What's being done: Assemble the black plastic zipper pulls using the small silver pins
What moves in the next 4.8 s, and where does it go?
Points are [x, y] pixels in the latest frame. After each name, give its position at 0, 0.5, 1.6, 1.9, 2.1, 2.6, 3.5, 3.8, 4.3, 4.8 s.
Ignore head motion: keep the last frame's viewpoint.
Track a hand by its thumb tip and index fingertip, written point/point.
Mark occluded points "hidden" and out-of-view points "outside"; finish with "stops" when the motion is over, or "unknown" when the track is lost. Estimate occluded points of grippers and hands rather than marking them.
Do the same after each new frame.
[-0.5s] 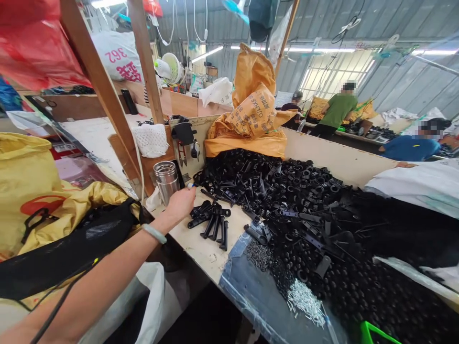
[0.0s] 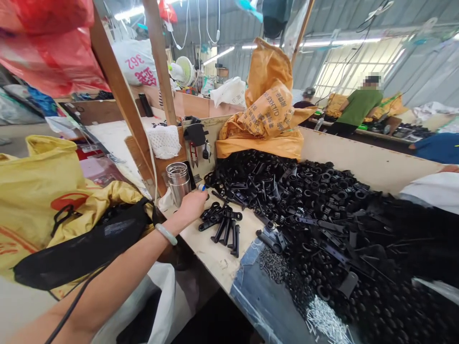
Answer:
left hand: [211, 202]/[209, 195] [247, 263]/[257, 251] [280, 320]/[274, 338] [291, 322]/[280, 336] [287, 306]/[280, 322] [286, 290]/[282, 310] [287, 291]/[284, 309] [290, 294]/[288, 315] [291, 306]/[287, 324] [287, 301]/[284, 315]

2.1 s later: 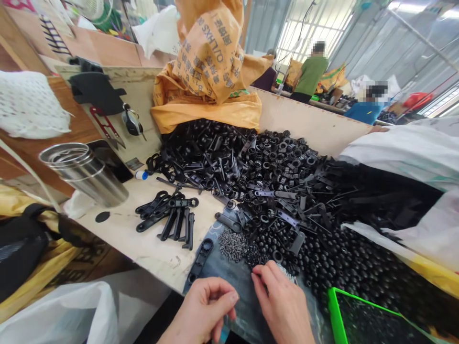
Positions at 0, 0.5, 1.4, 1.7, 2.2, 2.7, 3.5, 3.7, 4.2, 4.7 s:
left hand: [242, 290]/[237, 304] [240, 276]/[239, 291] [241, 277]/[239, 292] [243, 282]/[242, 299] [244, 293]/[242, 308] [240, 288]/[238, 300] [233, 291]/[230, 301] [232, 294]/[228, 301] [229, 300]/[227, 309] [204, 265]/[202, 261]
right hand: [259, 274]/[256, 277] [252, 276]/[249, 275] [248, 285]/[244, 284] [245, 291]/[241, 286] unknown

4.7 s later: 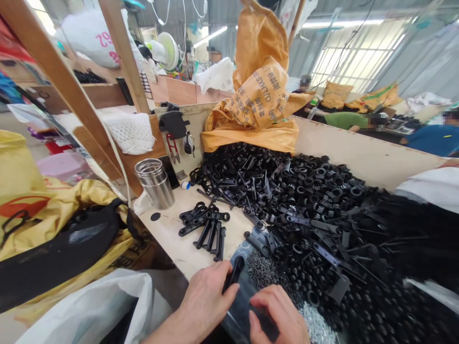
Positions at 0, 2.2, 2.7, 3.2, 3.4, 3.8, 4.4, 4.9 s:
black plastic pull with ring end: [234, 274] [252, 335] [250, 338] [251, 335] [252, 335] [251, 335] [249, 331] [251, 331]
left hand: [234, 284]/[232, 279] outside/[259, 334] outside/[260, 334] outside/[259, 333] outside/[256, 333] outside/[253, 332] outside/[252, 330] outside/[251, 331]

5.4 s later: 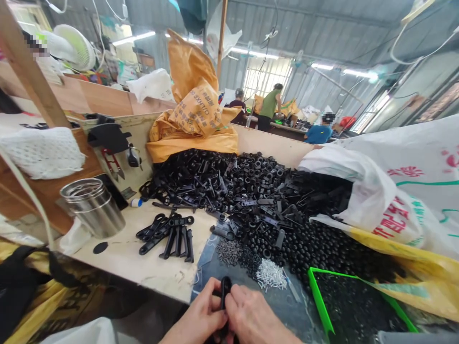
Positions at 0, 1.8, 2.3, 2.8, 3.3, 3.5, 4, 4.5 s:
black plastic pull with ring end: [225, 298] [244, 274] [240, 276] [240, 280] [237, 289] [236, 292] [235, 284] [245, 274]
left hand: [235, 312]/[228, 298] [244, 266]/[243, 261] [246, 265]/[247, 269] [244, 273]/[229, 248] [240, 299]/[233, 254] [236, 303]/[235, 259] [239, 286]/[225, 246] [244, 285]/[242, 300]

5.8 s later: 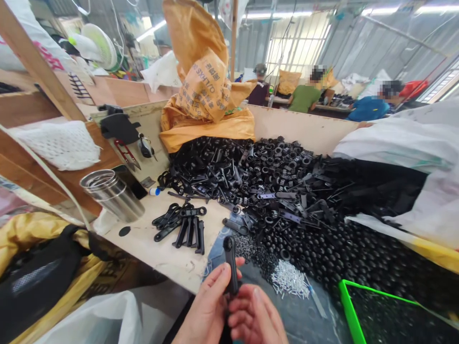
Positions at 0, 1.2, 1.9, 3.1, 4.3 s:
black plastic pull with ring end: [232, 266] hidden hidden [246, 284] [246, 289]
left hand: [230, 265]/[238, 264] [245, 281]/[261, 282] [246, 280]/[260, 281] [247, 270]/[252, 267] [253, 290]/[263, 289]

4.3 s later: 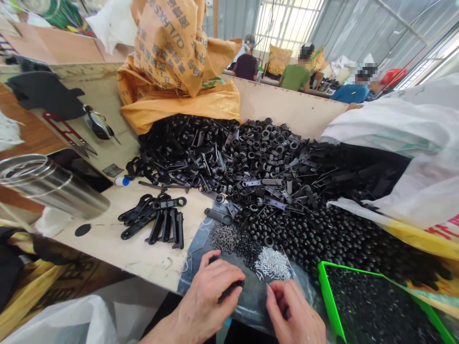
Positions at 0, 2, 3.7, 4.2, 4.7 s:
right hand: [273, 290]/[270, 295] [269, 282]/[282, 268] unknown

